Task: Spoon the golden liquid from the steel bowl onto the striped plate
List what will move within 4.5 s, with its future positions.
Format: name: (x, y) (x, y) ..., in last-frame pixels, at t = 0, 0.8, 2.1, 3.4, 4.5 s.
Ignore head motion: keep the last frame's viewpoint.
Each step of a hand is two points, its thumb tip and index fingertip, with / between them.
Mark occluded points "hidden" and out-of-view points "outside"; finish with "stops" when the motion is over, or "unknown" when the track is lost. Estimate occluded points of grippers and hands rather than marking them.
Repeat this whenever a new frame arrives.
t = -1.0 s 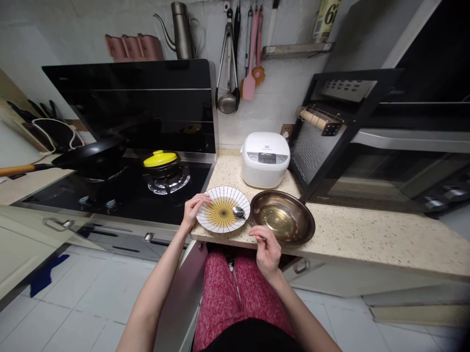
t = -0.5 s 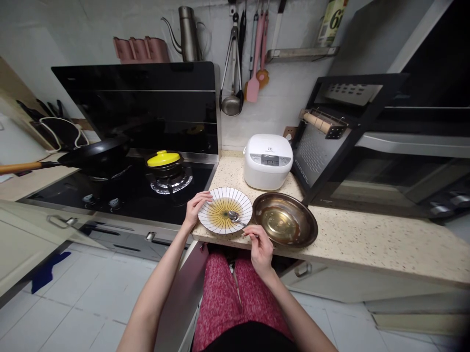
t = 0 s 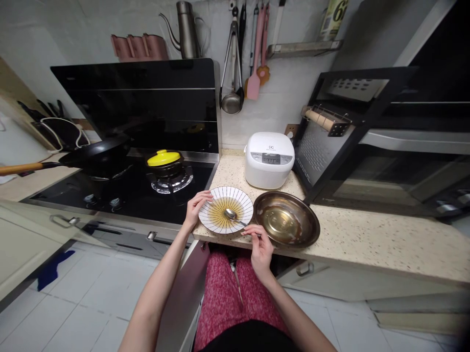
metal spoon: (237, 220) (255, 215) (268, 218) (239, 219) (270, 217)
right hand: (254, 232)/(246, 235) (277, 232)/(269, 234) (278, 242)/(270, 238) (258, 232)/(250, 235) (288, 235)/(280, 235)

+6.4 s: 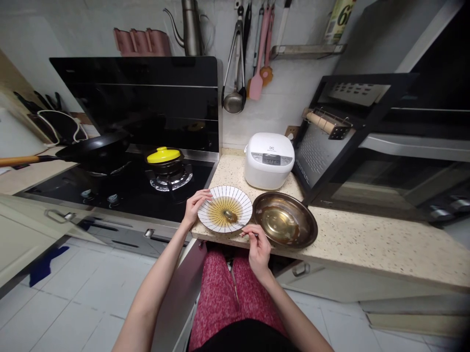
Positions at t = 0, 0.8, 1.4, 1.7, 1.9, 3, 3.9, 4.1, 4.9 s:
metal spoon: (236, 222) (246, 216) (271, 215) (276, 218) (276, 218) (239, 220) (239, 218) (243, 217) (271, 215)
right hand: (252, 232)/(244, 233) (268, 231)/(260, 234) (293, 233)/(285, 233) (289, 236)/(281, 235) (284, 238)/(276, 234) (252, 231)/(245, 233) (258, 230)/(250, 233) (262, 230)/(255, 232) (291, 233)/(283, 233)

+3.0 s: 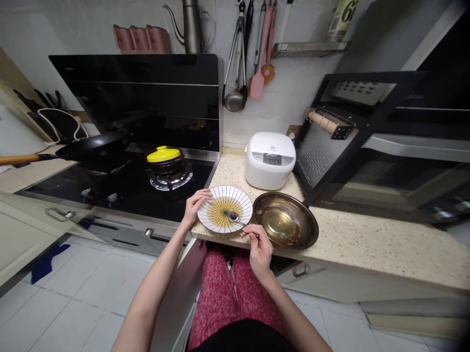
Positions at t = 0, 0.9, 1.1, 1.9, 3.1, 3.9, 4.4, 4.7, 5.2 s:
metal spoon: (239, 221) (239, 219) (243, 218) (272, 216) (263, 216) (238, 222) (241, 219) (248, 216) (270, 216)
right hand: (252, 232)/(245, 234) (258, 231)/(250, 234) (262, 231)/(255, 233) (292, 234)/(284, 234) (278, 236)/(270, 236) (249, 231)/(242, 233) (256, 232)/(248, 234) (265, 232)/(256, 233) (288, 232)/(280, 232)

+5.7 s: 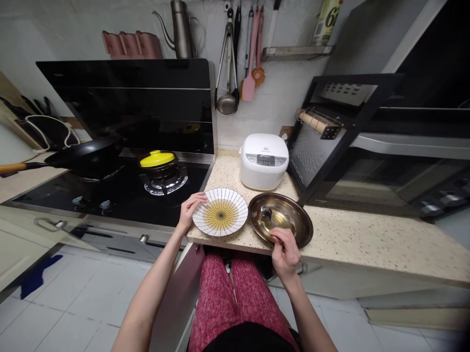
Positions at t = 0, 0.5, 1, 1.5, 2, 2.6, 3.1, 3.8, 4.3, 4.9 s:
metal spoon: (269, 219) (265, 217) (238, 222) (234, 224) (237, 219) (249, 217) (268, 218) (265, 222) (249, 219) (236, 224)
right hand: (276, 236)/(269, 234) (276, 237)/(269, 235) (252, 234)/(246, 236) (248, 232)/(241, 235) (256, 235)/(249, 237) (273, 235)/(265, 236) (287, 238)/(280, 237) (270, 246)/(260, 239) (262, 240)/(254, 238) (248, 235)/(240, 237)

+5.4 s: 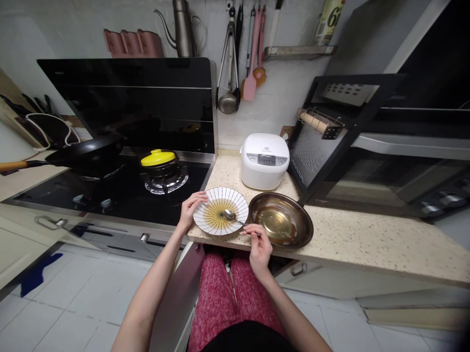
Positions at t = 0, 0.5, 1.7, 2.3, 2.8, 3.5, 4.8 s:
metal spoon: (236, 221) (241, 217) (267, 220) (263, 219) (238, 221) (233, 223) (260, 215)
right hand: (254, 231)/(247, 233) (261, 232)/(254, 234) (273, 238)/(266, 235) (272, 239)/(264, 237) (253, 236)/(245, 237) (249, 232)/(242, 236) (283, 231)/(275, 233)

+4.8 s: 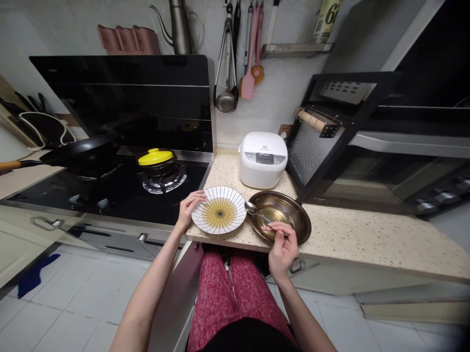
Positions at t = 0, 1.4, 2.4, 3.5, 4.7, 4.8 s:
metal spoon: (258, 214) (258, 217) (233, 223) (236, 217) (262, 216) (262, 217)
right hand: (281, 230)/(273, 231) (272, 238)/(263, 236) (245, 232)/(237, 236) (258, 231)/(250, 233) (272, 235)/(264, 233) (270, 236)/(261, 233)

